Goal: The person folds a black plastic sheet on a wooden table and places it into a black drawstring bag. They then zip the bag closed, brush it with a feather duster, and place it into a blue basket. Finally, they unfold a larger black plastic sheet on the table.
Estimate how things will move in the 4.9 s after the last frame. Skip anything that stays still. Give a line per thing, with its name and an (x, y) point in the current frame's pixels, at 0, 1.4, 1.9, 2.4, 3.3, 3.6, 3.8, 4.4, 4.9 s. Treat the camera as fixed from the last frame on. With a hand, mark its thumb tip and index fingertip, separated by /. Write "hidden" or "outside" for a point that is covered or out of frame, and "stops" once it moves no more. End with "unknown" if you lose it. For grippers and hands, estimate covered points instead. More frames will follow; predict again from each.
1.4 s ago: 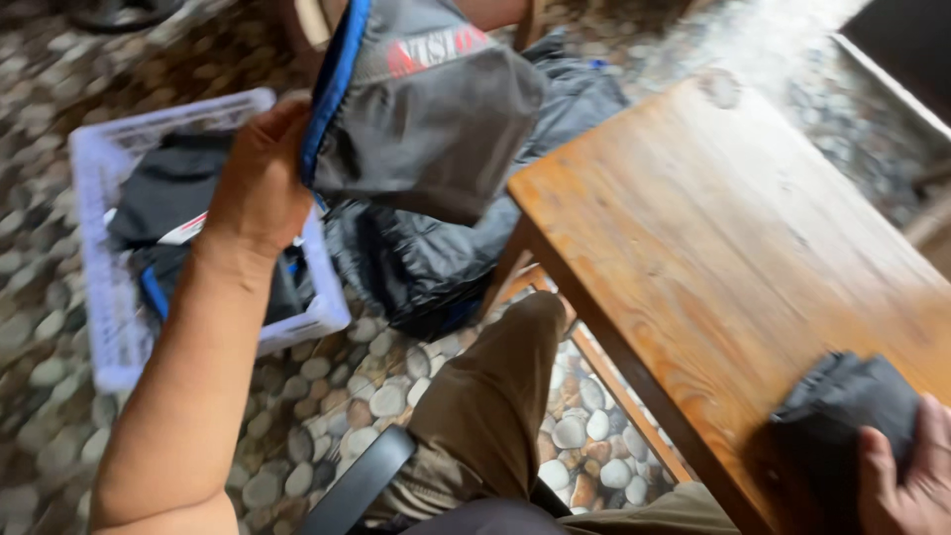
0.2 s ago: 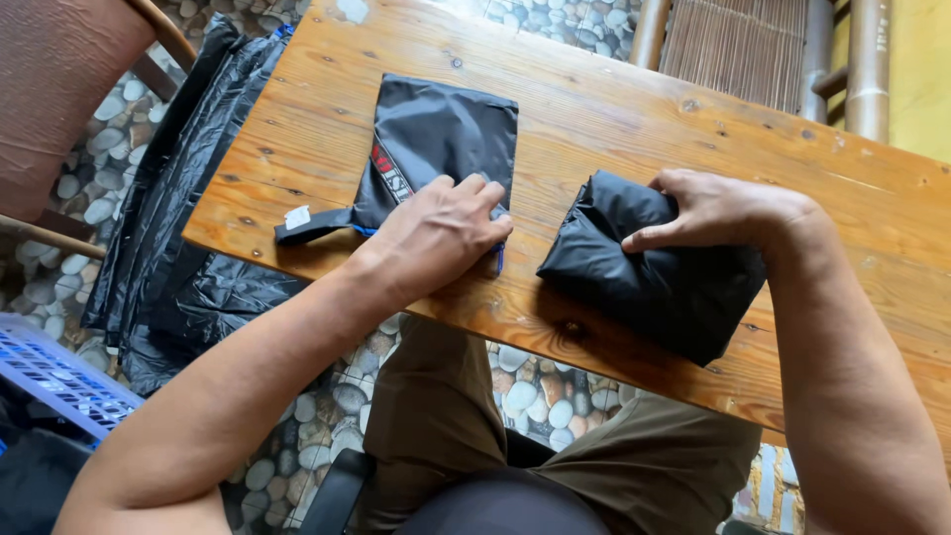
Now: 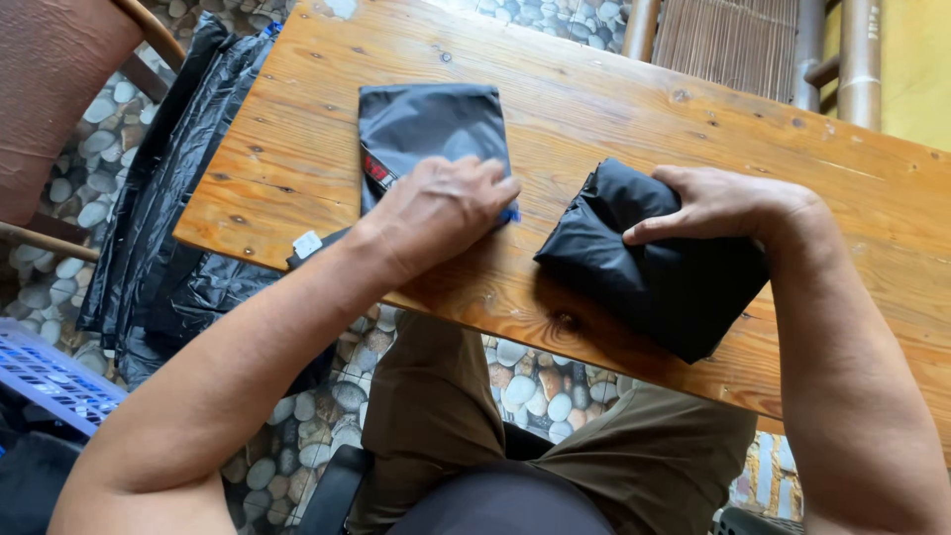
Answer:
black pouch with blue zipper: (431, 146) (512, 146) (550, 40) (562, 16) (597, 17) (600, 19) (602, 11) (645, 35) (620, 52)
folded black plastic sheet: (654, 262) (681, 206) (646, 203) (649, 209) (674, 224) (671, 232) (678, 237) (652, 223) (620, 234)
left hand: (489, 195)/(499, 194) (600, 73)/(590, 56) (642, 72)/(638, 71) (607, 90)/(632, 88) (644, 132)/(652, 108) (651, 156)/(677, 112) (706, 167)/(784, 102) (613, 154)/(582, 73) (599, 209)/(572, 142)
right hand: (628, 237)/(651, 216) (718, 197)/(740, 145) (661, 210)/(677, 155) (645, 205)/(660, 141) (658, 203)/(722, 105) (664, 203)/(767, 86) (664, 201)/(733, 84) (694, 185)/(764, 109) (668, 206)/(714, 153)

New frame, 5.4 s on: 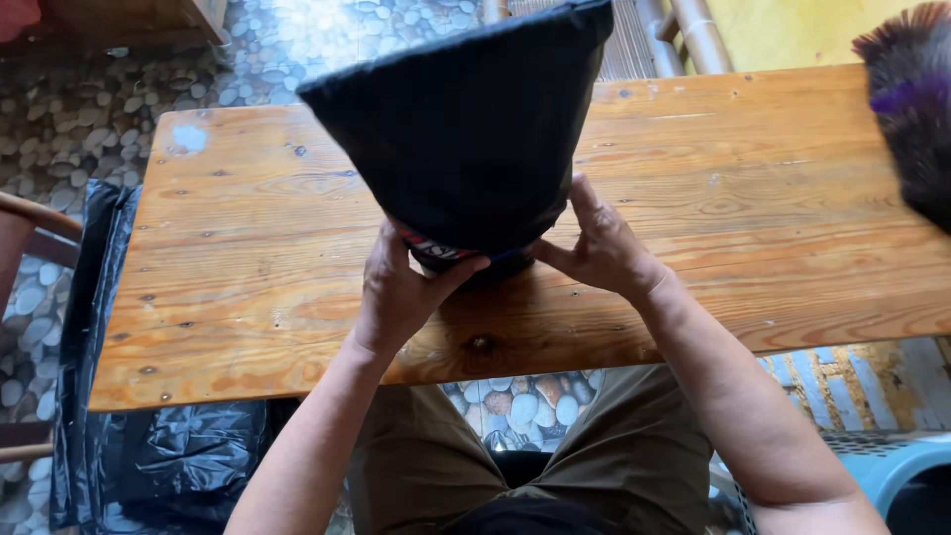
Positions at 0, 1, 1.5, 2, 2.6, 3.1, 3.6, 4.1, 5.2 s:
black pouch with blue zipper: (468, 141) (481, 212) (478, 217) (474, 221) (478, 233) (478, 238) (471, 260) (470, 258) (458, 239)
folded black plastic sheet: (498, 266) hidden hidden hidden hidden hidden hidden hidden (474, 211)
left hand: (474, 266)/(421, 230) (467, 293)/(431, 256) (464, 284)/(436, 263) (459, 277)/(433, 275) (448, 272)/(421, 228) (442, 272)/(414, 230) (447, 296)/(416, 238) (470, 308)/(437, 207) (438, 284)/(416, 259)
right hand: (526, 243)/(552, 190) (516, 271)/(526, 242) (509, 272)/(519, 247) (508, 263)/(504, 219) (506, 264)/(504, 246) (500, 272)/(494, 247) (512, 267)/(503, 229) (512, 232)/(506, 228) (509, 244)/(488, 177)

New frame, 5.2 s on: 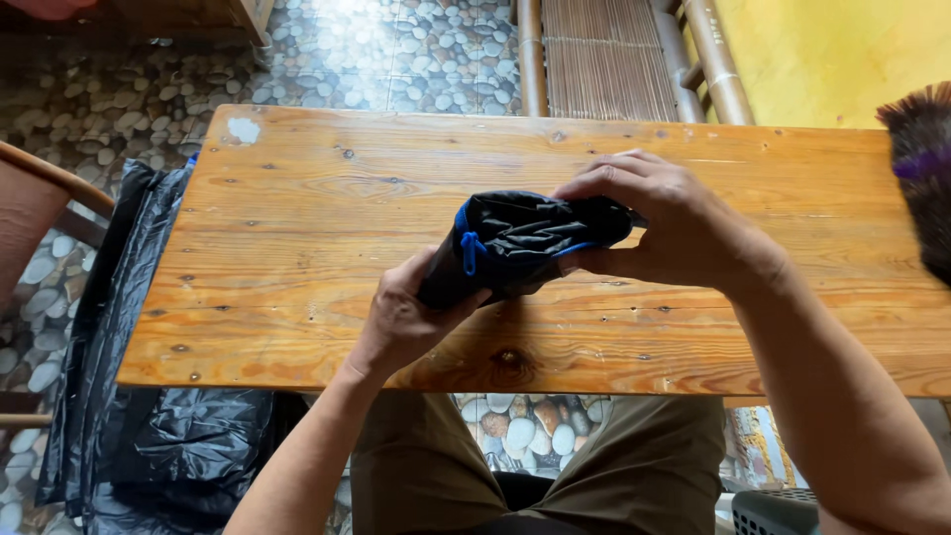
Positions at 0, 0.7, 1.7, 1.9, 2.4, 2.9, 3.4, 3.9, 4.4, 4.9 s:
black pouch with blue zipper: (513, 253) (500, 258) (496, 250) (489, 251) (485, 251) (478, 252) (476, 255) (477, 256) (476, 256) (488, 253)
folded black plastic sheet: (532, 227) (495, 231) (506, 219) (496, 220) (469, 220) (469, 217) (473, 225) (458, 220) (459, 220) (472, 214)
left hand: (484, 294)/(464, 267) (480, 266)/(458, 231) (465, 248)/(449, 242) (462, 245)/(452, 237) (459, 238)/(439, 209) (452, 236)/(448, 228) (453, 236)/(440, 239) (457, 235)/(439, 217) (460, 259)/(440, 229) (485, 266)/(456, 228)
right hand: (566, 262)/(557, 197) (534, 253)/(534, 220) (504, 249)/(495, 191) (502, 248)/(486, 198) (504, 243)/(486, 218) (504, 240)/(489, 216) (484, 241)/(472, 223) (494, 238)/(477, 230) stops

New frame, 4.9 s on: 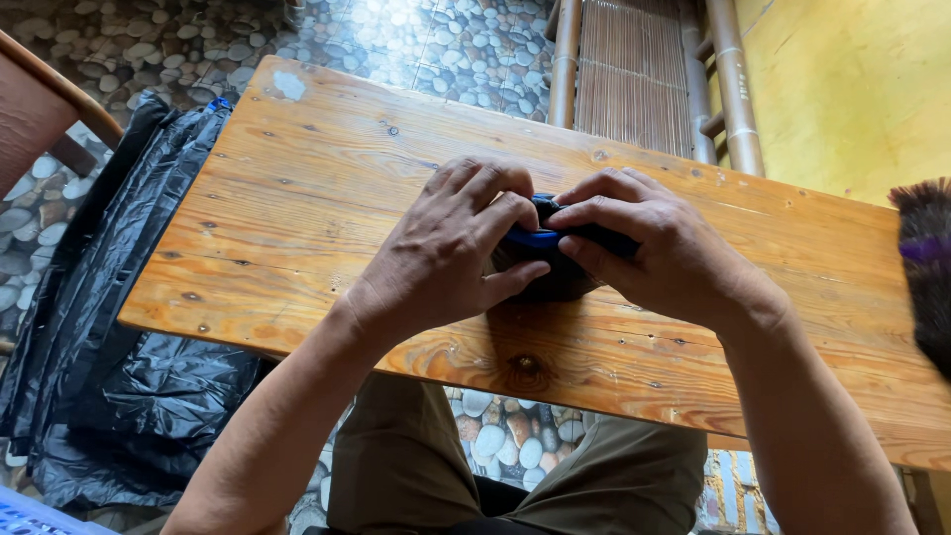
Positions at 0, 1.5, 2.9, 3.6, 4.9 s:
black pouch with blue zipper: (553, 256) (586, 257) (558, 255) (572, 256) (547, 264)
folded black plastic sheet: (544, 214) (597, 246) (550, 222) (591, 245) (538, 232)
left hand: (546, 268)/(529, 224) (542, 252)/(520, 253) (539, 272)/(520, 233) (545, 267)/(533, 251) (533, 259)/(531, 249)
right hand: (565, 246)/(549, 228) (601, 281)/(608, 225) (601, 247)/(595, 249) (592, 288)/(582, 223) (552, 266)/(550, 235)

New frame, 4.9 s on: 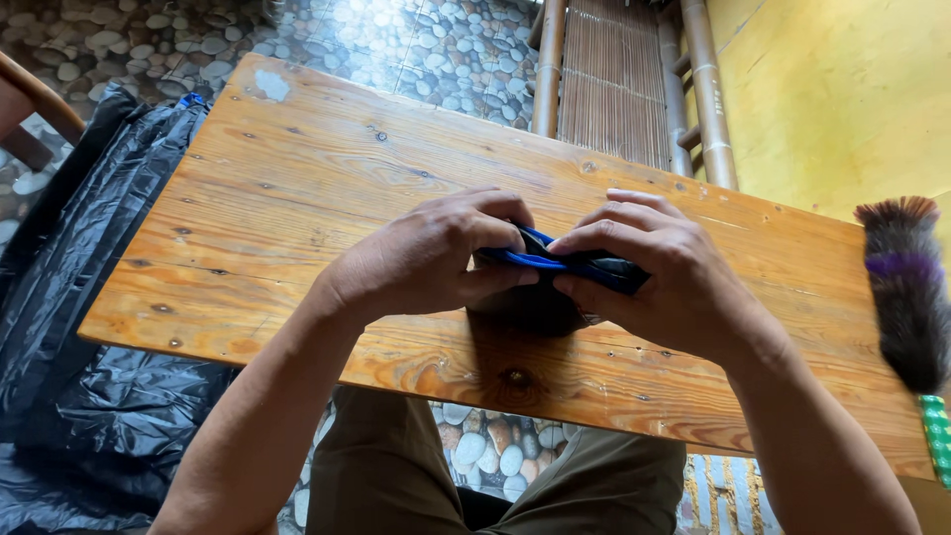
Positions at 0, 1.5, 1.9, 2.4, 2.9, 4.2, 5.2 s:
left hand: (533, 278)/(530, 266) (523, 271)/(518, 253) (523, 279)/(517, 275) (536, 278)/(525, 218) (528, 267)/(523, 245) (535, 252)/(529, 228) (503, 242)/(511, 227)
right hand: (552, 285)/(551, 254) (550, 279)/(552, 265) (534, 297)/(535, 233) (568, 291)/(561, 268) (568, 287)/(568, 274) (509, 232)/(476, 166) (559, 202)/(531, 207)

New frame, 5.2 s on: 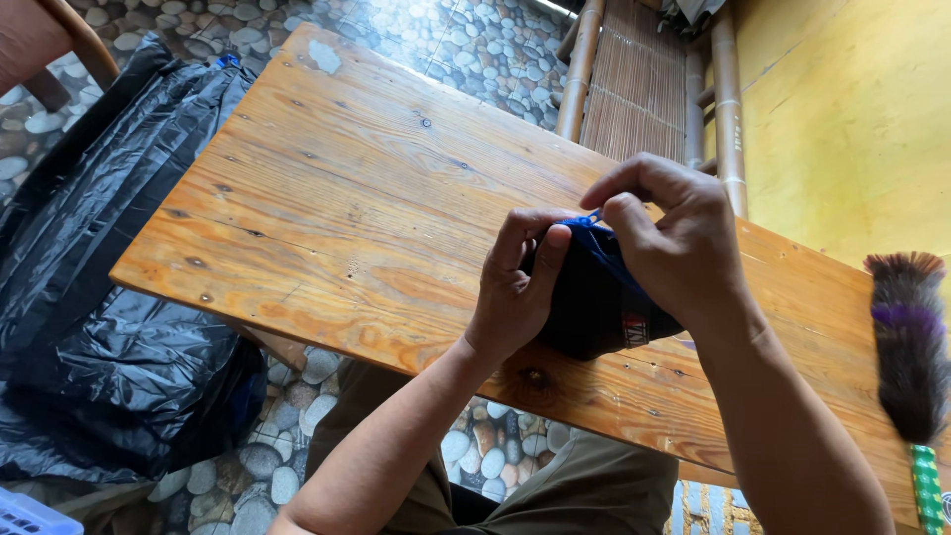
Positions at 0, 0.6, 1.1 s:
black pouch with blue zipper: (594, 294) (595, 283) (576, 280)
left hand: (560, 236)/(566, 223) (538, 222)/(537, 210) (530, 228)/(531, 213)
right hand: (620, 204)/(591, 206) (647, 244)/(659, 214) (632, 275)/(628, 266)

